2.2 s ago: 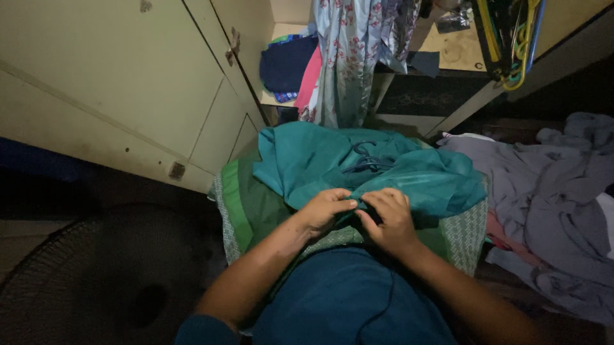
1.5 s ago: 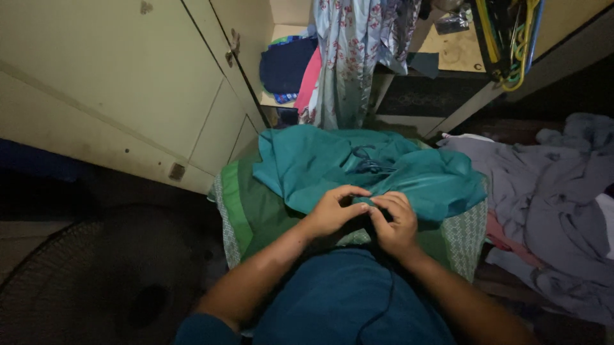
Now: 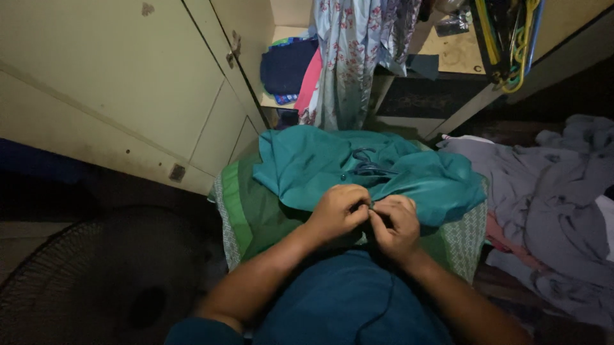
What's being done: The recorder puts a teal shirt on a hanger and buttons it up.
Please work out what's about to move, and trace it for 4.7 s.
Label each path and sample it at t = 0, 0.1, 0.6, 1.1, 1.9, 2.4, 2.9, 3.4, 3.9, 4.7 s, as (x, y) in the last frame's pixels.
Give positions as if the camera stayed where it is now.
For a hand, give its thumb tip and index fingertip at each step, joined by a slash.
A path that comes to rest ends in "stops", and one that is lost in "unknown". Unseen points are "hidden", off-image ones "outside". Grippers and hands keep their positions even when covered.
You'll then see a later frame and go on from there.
teal button-up shirt: (369, 183) (370, 185) (371, 183) (369, 183) (371, 187) (371, 188) (373, 186) (370, 189) (370, 190) (370, 196)
left hand: (366, 209)/(365, 204) (365, 207)/(363, 202) (363, 209)/(364, 201) (368, 212)/(371, 199) (364, 218)/(369, 209) (368, 211)/(373, 203) (363, 205)/(363, 199) (364, 200)/(363, 195) (367, 206)/(354, 204) (354, 214)/(352, 191)
right hand: (372, 212)/(375, 208) (370, 212)/(373, 207) (373, 207)/(374, 197) (376, 206)/(376, 199) (382, 211)/(374, 205) (383, 207)/(378, 205) (374, 211)/(373, 195) (373, 210)/(374, 198) (377, 210)/(374, 202) (373, 226)/(373, 220)

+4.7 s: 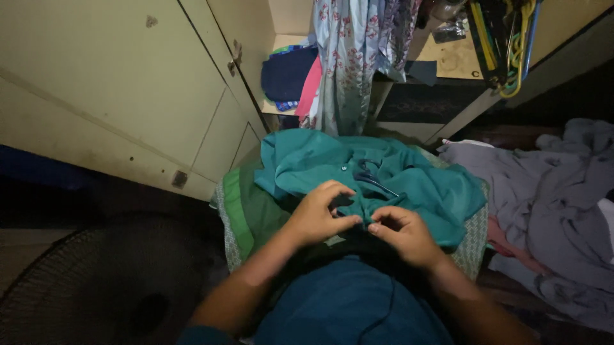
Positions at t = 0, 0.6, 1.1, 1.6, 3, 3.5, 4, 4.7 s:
teal button-up shirt: (369, 199) (371, 207) (364, 208) (367, 208) (365, 199) (352, 189) stops
left hand: (354, 217)/(351, 195) (331, 225)/(343, 213) (336, 226)/(340, 216) (337, 221)/(339, 218) (359, 223)/(356, 215) (358, 227)/(361, 220) (358, 227)/(364, 227) (358, 220)/(361, 224)
right hand: (373, 229)/(373, 223) (353, 260)/(358, 252) (387, 218)/(377, 203) (393, 225)/(393, 216) (380, 239)/(374, 232) (378, 232)/(371, 225) (375, 230)/(371, 223) (370, 225)/(372, 217)

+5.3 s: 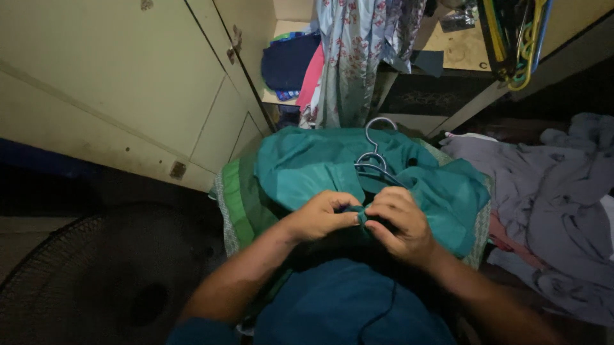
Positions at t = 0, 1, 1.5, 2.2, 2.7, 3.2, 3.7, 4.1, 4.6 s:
teal button-up shirt: (353, 183) (356, 190) (355, 190) (355, 190) (352, 200) (368, 217) (368, 214) (371, 218) (377, 214)
blue plastic hanger: (372, 159) (374, 165) (373, 164) (369, 168) (365, 178) (359, 185) (353, 184) (357, 176) (360, 180)
left hand: (357, 220)/(362, 220) (357, 231)/(365, 225) (362, 224)/(365, 226) (359, 224)/(362, 227) (360, 247)/(362, 242) (343, 222)/(348, 208) (323, 214)/(331, 203) (330, 216)/(339, 196) (331, 203)/(335, 199)
right hand: (367, 226)/(369, 211) (372, 234)/(375, 220) (371, 230)/(375, 218) (368, 233)/(373, 223) (389, 220)/(383, 201) (393, 234)/(384, 225) (389, 233)/(389, 227) (406, 218)/(387, 208) (412, 205)/(405, 201)

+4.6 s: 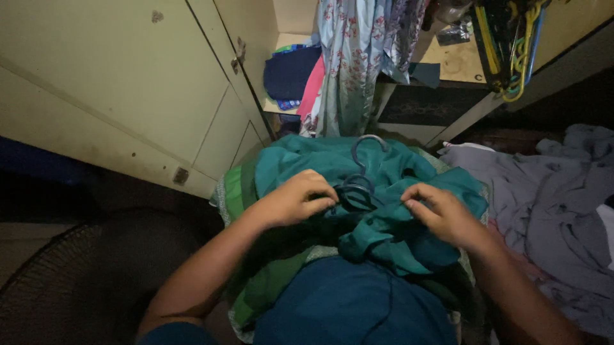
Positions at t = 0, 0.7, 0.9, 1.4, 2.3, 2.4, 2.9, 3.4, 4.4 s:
teal button-up shirt: (374, 216) (369, 209) (372, 212) (373, 208) (377, 200) (378, 199) (378, 198) (376, 198) (375, 192)
blue plastic hanger: (358, 182) (375, 175) (374, 174) (373, 172) (361, 171) (360, 172) (356, 172) (349, 175) (349, 174)
left hand: (329, 204)/(333, 201) (349, 190)/(372, 175) (361, 198)/(386, 183) (362, 194)/(361, 185) (373, 205)/(369, 198) (373, 206)/(372, 200) (371, 212)/(372, 209) stops
right hand: (408, 207)/(401, 203) (412, 215)/(398, 203) (406, 218)/(398, 214) (405, 208)/(397, 204) (393, 222)/(386, 215) (390, 226)/(382, 219) (387, 221)/(384, 210) (381, 215)/(383, 208) (376, 215)/(379, 201)

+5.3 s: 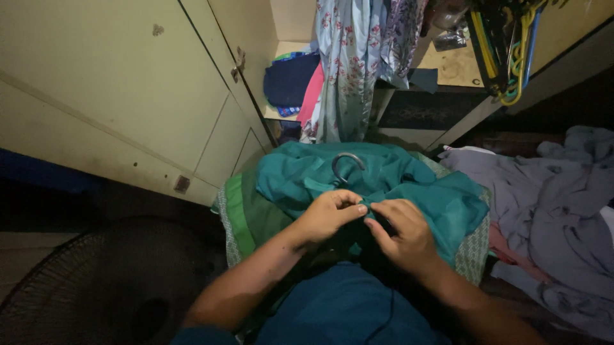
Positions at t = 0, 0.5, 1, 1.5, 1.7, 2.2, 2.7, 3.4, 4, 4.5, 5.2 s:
teal button-up shirt: (372, 197) (373, 195) (373, 195) (373, 198) (373, 198) (375, 200) (374, 203) (381, 210) (387, 184) (408, 155) (472, 103)
blue plastic hanger: (342, 182) (343, 185) (345, 181) (347, 179) (346, 178) (344, 182) (345, 180) (349, 180) (392, 101) outside outside
left hand: (363, 209)/(364, 209) (365, 204)/(368, 208) (368, 215)/(373, 206) (360, 220)/(358, 212) (362, 222)/(360, 215) (364, 223)/(361, 218) (362, 231)/(363, 224) (363, 233)/(370, 224) (352, 166)/(358, 144) (339, 43)/(335, 24) outside
right hand: (369, 223)/(374, 205) (373, 216)/(374, 199) (376, 217)/(373, 205) (371, 223)/(372, 208) (371, 226)/(373, 212) (374, 230)/(376, 211) (393, 215)/(388, 206) (365, 168)/(360, 162) (430, 69)/(421, 61) outside unknown

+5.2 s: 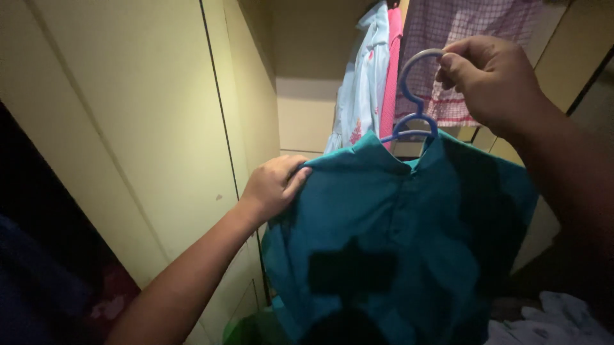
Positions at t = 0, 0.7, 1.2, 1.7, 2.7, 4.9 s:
teal button-up shirt: (393, 244) (389, 209) (383, 212) (375, 205) (364, 202) (370, 143)
blue plastic hanger: (415, 123) (432, 72) (392, 87) (375, 77) (355, 64) hidden
left hand: (308, 171)/(308, 163) (291, 135)/(290, 121) (377, 88)/(370, 69) (369, 47)/(378, 52) (344, 29)/(355, 37) unknown
right hand: (449, 60)/(441, 61) outside/(468, 0) (420, 12)/(413, 17) (424, 72)/(410, 66) (464, 119)/(451, 110) outside

